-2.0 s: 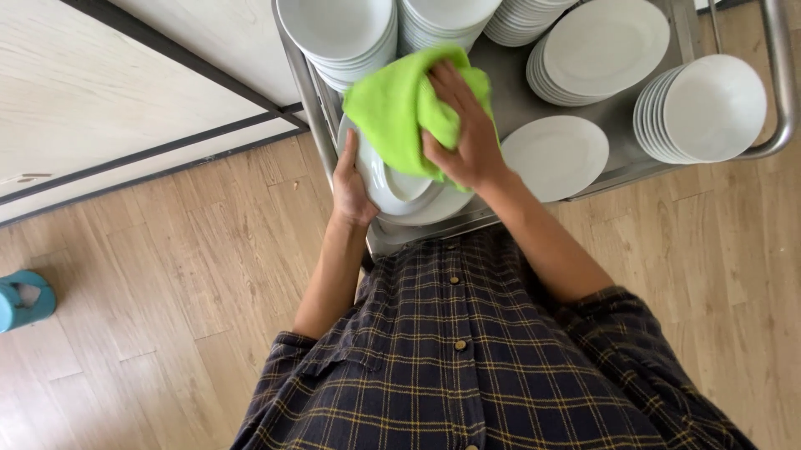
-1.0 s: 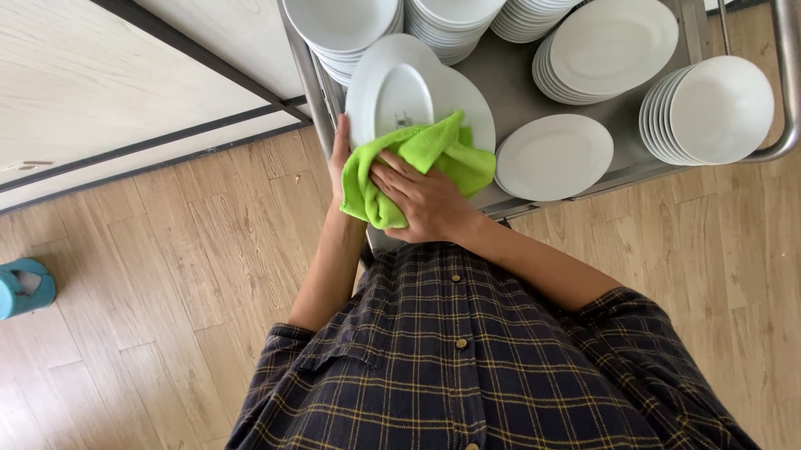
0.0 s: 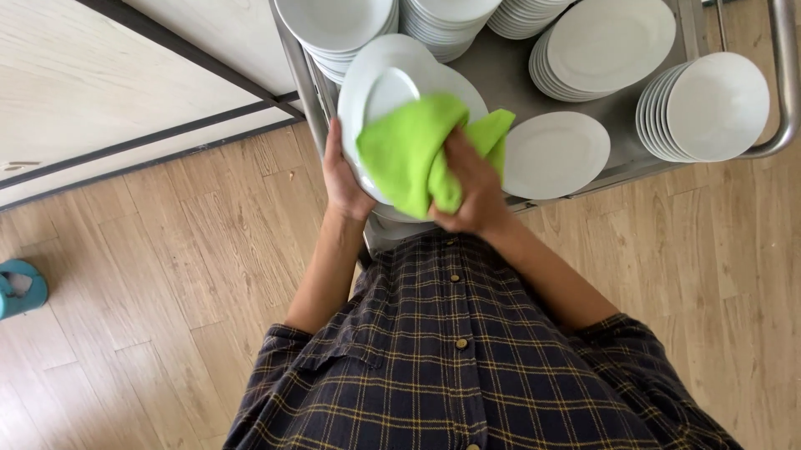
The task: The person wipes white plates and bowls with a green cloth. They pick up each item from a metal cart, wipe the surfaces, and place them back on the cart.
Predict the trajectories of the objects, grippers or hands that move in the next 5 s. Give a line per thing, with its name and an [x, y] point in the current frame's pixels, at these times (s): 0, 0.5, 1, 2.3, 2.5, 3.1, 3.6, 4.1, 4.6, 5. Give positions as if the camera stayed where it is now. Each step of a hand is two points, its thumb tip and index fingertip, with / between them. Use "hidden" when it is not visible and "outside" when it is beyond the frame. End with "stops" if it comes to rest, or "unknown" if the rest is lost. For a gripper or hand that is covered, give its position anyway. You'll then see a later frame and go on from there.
green cloth: [425, 150] [412, 171] [399, 107] [549, 137] [572, 149] [742, 112] [723, 100] [709, 86] [699, 99] [669, 113]
white oval plate: [396, 120] [397, 116] [401, 127] [499, 100] [522, 111] [607, 88] [639, 87] [631, 66] [591, 59] [601, 52]
left hand: [332, 111]/[374, 103] [327, 115]/[385, 107] [323, 124]/[363, 97] [455, 125]/[476, 105] [486, 92]/[532, 98] [549, 96]/[564, 42] [609, 72]/[606, 46] [569, 80]/[563, 72] [533, 75]/[533, 67] [542, 69]/[536, 60]
right hand: [425, 204]/[442, 132] [379, 231]/[370, 186] [364, 133]/[370, 81] [550, 169]/[565, 139] [589, 172]/[592, 160] [755, 110]/[769, 90] [724, 79]/[728, 72] [714, 58]/[722, 52] [706, 77]/[712, 71] [664, 106]/[672, 92]

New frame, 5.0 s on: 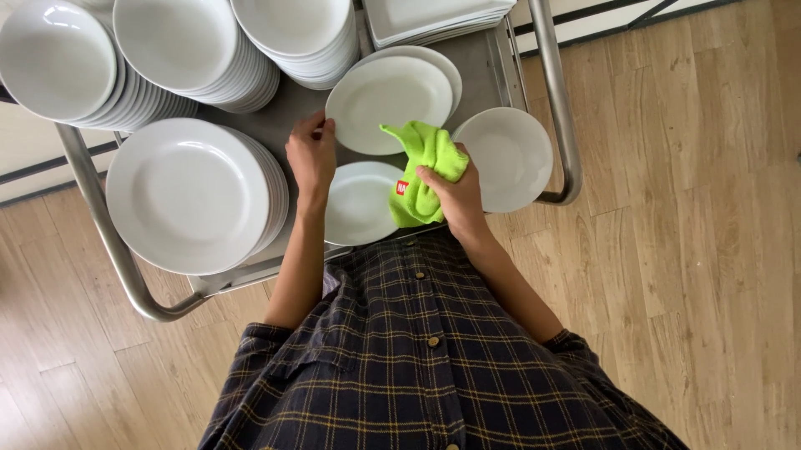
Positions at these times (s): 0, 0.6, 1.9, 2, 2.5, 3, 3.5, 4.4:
green cloth: [425, 172] [414, 193] [411, 203] [405, 200] [296, 183] [150, 202] [135, 223] [149, 232]
white oval plate: [389, 105] [397, 91] stops
white oval plate: [358, 204] [358, 204] [349, 212] [342, 212] [225, 201] [134, 201] [149, 199] [121, 213]
left hand: [328, 122]/[325, 113] [329, 144]/[326, 135] [295, 221]/[301, 212] [282, 223]/[290, 216] [138, 233]/[169, 209] [51, 227]/[90, 203] [69, 218]/[108, 219] [28, 240]/[84, 229]
right hand: [415, 167]/[431, 152] [403, 191]/[420, 170] [396, 195]/[409, 173] [389, 190]/[403, 166] [299, 180]/[314, 116] [144, 192]/[153, 172] [158, 242]/[82, 218] [162, 251]/[100, 214]

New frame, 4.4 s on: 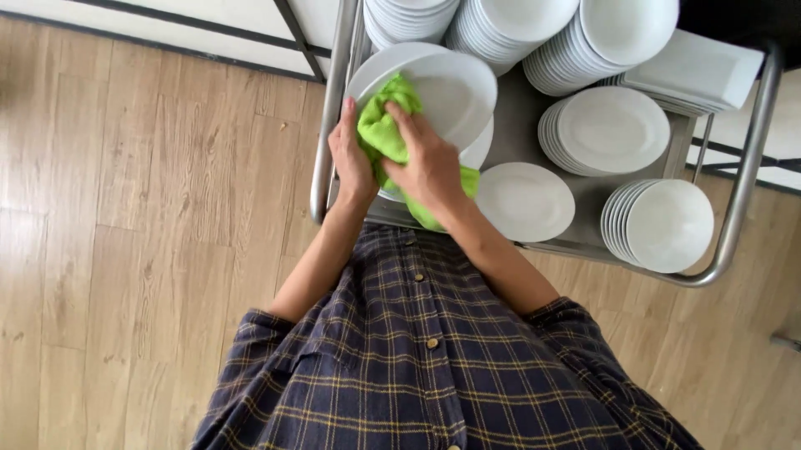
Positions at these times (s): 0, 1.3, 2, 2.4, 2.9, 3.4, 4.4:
green cloth: [398, 138] [467, 150] [411, 140] [403, 136] [464, 158] [414, 166] [438, 184]
white oval plate: [425, 110] [440, 114] [440, 116] [442, 113] [437, 113] [438, 113] [435, 120]
left hand: [351, 91]/[379, 107] [369, 92]/[388, 103] [357, 98]/[397, 107] [334, 100]/[396, 98] [375, 93]/[372, 104] [365, 97]/[380, 97] [357, 107]/[380, 108]
right hand: [384, 159]/[386, 100] [458, 156]/[480, 118] [394, 139]/[403, 87] [388, 155]/[391, 95] [447, 157]/[468, 136] [388, 178]/[393, 135] [424, 193]/[423, 160]

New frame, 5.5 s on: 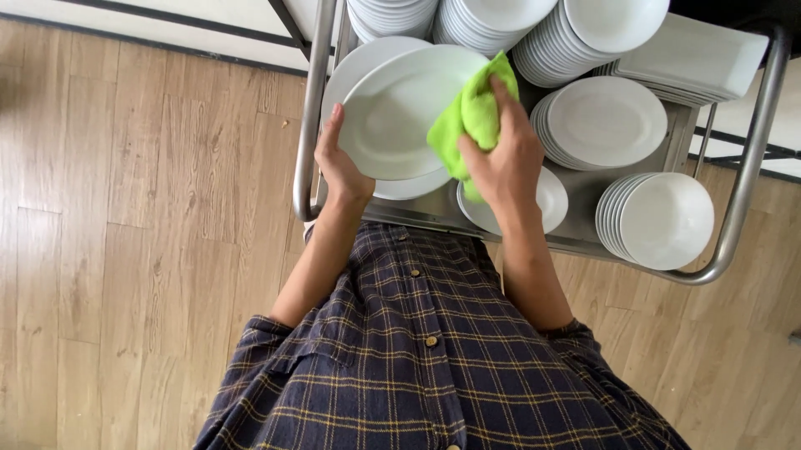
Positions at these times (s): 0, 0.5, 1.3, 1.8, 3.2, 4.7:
green cloth: [473, 122] [396, 151] [431, 159] [483, 179] [421, 162] [444, 168]
white oval plate: [417, 112] [434, 117] [421, 117] [447, 125] [408, 112] [402, 116]
left hand: [339, 108]/[347, 99] [348, 118]/[366, 125] [354, 89]/[385, 96] [397, 111]/[398, 96] [362, 127]/[396, 123] [344, 127]/[385, 103]
right hand: [466, 135]/[497, 77] [372, 183]/[361, 122] [405, 177]/[407, 159] [466, 176]/[492, 140] [380, 227]/[389, 162] [423, 197]/[450, 146]

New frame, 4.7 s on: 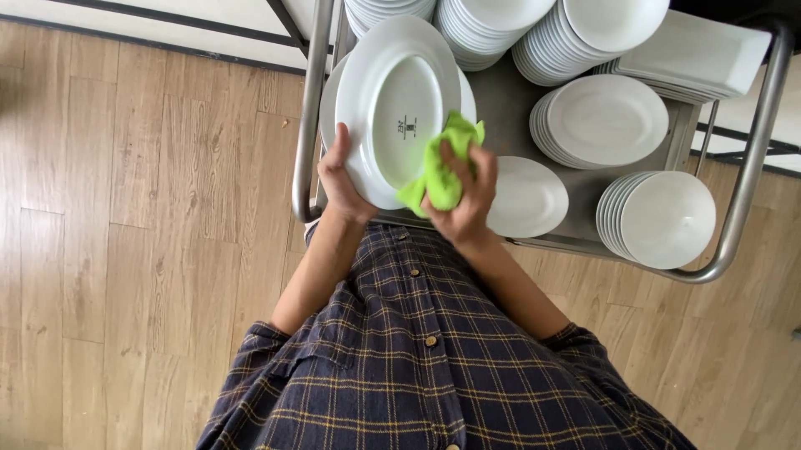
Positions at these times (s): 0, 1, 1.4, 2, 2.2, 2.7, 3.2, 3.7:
green cloth: [443, 165] [457, 118] [433, 176] [433, 118] [444, 88] [425, 169] [438, 138] [408, 135]
white oval plate: [399, 112] [400, 119] [408, 104] [422, 135] [419, 142] [407, 115] [399, 125] [413, 131]
left hand: [341, 125]/[383, 99] [343, 112]/[389, 103] [327, 112]/[383, 103] [361, 126]/[401, 113] [369, 135]/[396, 122] [340, 103]/[385, 107] [330, 110]/[377, 110] [351, 127]/[388, 123]
right hand: [422, 194]/[449, 142] [447, 124]/[460, 86] [391, 227]/[389, 196] [380, 127]/[386, 88] [439, 81]/[446, 50] [390, 197]/[393, 176] [410, 166]/[418, 142] [368, 166]/[360, 125]

